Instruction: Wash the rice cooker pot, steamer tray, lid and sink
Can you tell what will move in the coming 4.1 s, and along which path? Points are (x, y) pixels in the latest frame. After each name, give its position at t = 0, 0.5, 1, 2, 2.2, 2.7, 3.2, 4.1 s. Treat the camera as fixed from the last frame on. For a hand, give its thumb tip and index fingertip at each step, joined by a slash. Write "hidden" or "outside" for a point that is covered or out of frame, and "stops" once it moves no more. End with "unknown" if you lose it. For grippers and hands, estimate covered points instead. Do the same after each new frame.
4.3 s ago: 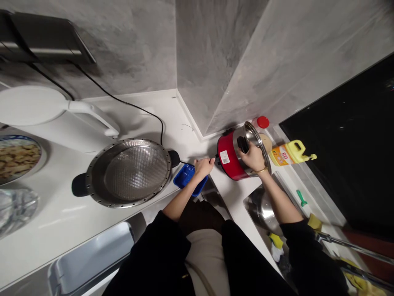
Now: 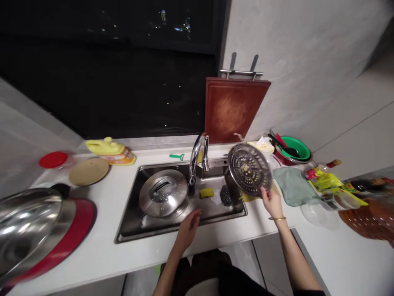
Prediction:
flat perforated steel steamer tray: (249, 169) (252, 165) (59, 221) (24, 234) (32, 231) (26, 238) outside outside
left hand: (199, 217)/(201, 212) (192, 219)/(195, 212) outside (33, 241)/(29, 237) (42, 240)/(40, 234) (36, 247)/(35, 236) unknown
right hand: (259, 189)/(263, 196) (276, 181)/(275, 185) (80, 211)/(106, 206) (44, 228)/(73, 210) (58, 229)/(78, 215) (45, 234)/(71, 216) outside outside

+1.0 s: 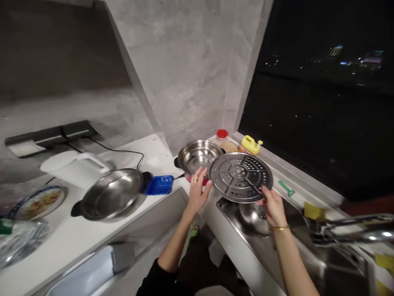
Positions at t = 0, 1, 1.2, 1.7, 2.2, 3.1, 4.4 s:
steel steamer basket with black handles: (112, 194) (112, 194) (112, 194) (112, 194) (112, 194) (146, 145) (205, 148)
flat perforated steel steamer tray: (241, 177) (204, 160) (204, 161) (202, 162) (196, 158) (196, 158) hidden
left hand: (210, 180)/(209, 170) (204, 166)/(203, 162) (205, 168)/(204, 164) (202, 169)/(203, 164) (97, 186)/(96, 183) (87, 149)/(45, 135) (181, 148)/(174, 146)
right hand: (261, 185)/(262, 191) (218, 168)/(225, 168) (218, 172)/(223, 172) (215, 170)/(221, 169) (150, 177)/(153, 173) (175, 148)/(187, 138) (221, 143)/(222, 139)

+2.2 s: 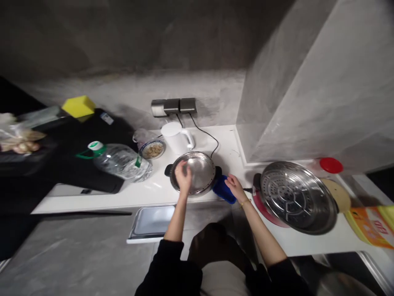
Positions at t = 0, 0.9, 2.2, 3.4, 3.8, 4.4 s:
steel steamer basket with black handles: (195, 173) (248, 159) (310, 188) hidden (307, 192) (311, 205)
blue plastic tray: (224, 190) (224, 190) (224, 190) (206, 185) (174, 184) (174, 184)
left hand: (188, 167)/(187, 163) (218, 165)/(194, 135) (281, 176)/(269, 165) (207, 192)/(204, 187) (213, 178)/(213, 175) (228, 154)/(229, 154)
right hand: (225, 180)/(226, 175) (281, 178)/(298, 168) (350, 199)/(352, 190) unknown

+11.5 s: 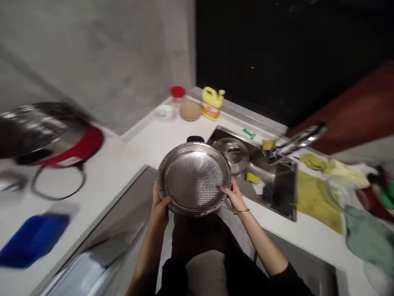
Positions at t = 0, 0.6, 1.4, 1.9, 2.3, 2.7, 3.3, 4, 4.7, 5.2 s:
steel steamer basket with black handles: (194, 178) (249, 177) (257, 188) (262, 196) (261, 195) (261, 195) stops
dark steel wool scourer: (271, 191) (271, 191) (276, 176) (248, 183) (258, 183) (245, 194) (247, 182) (256, 178) (272, 194) (249, 186)
left hand: (183, 194)/(172, 176) (235, 185)/(223, 168) unknown
right hand: (223, 186)/(224, 175) (277, 166)/(279, 164) (274, 180)/(277, 177) (246, 190)/(243, 182) (254, 181)/(251, 181) (242, 196)/(237, 192) (242, 187)/(240, 184) (251, 182)/(246, 179) (262, 196)/(260, 195) (239, 189)/(236, 189)

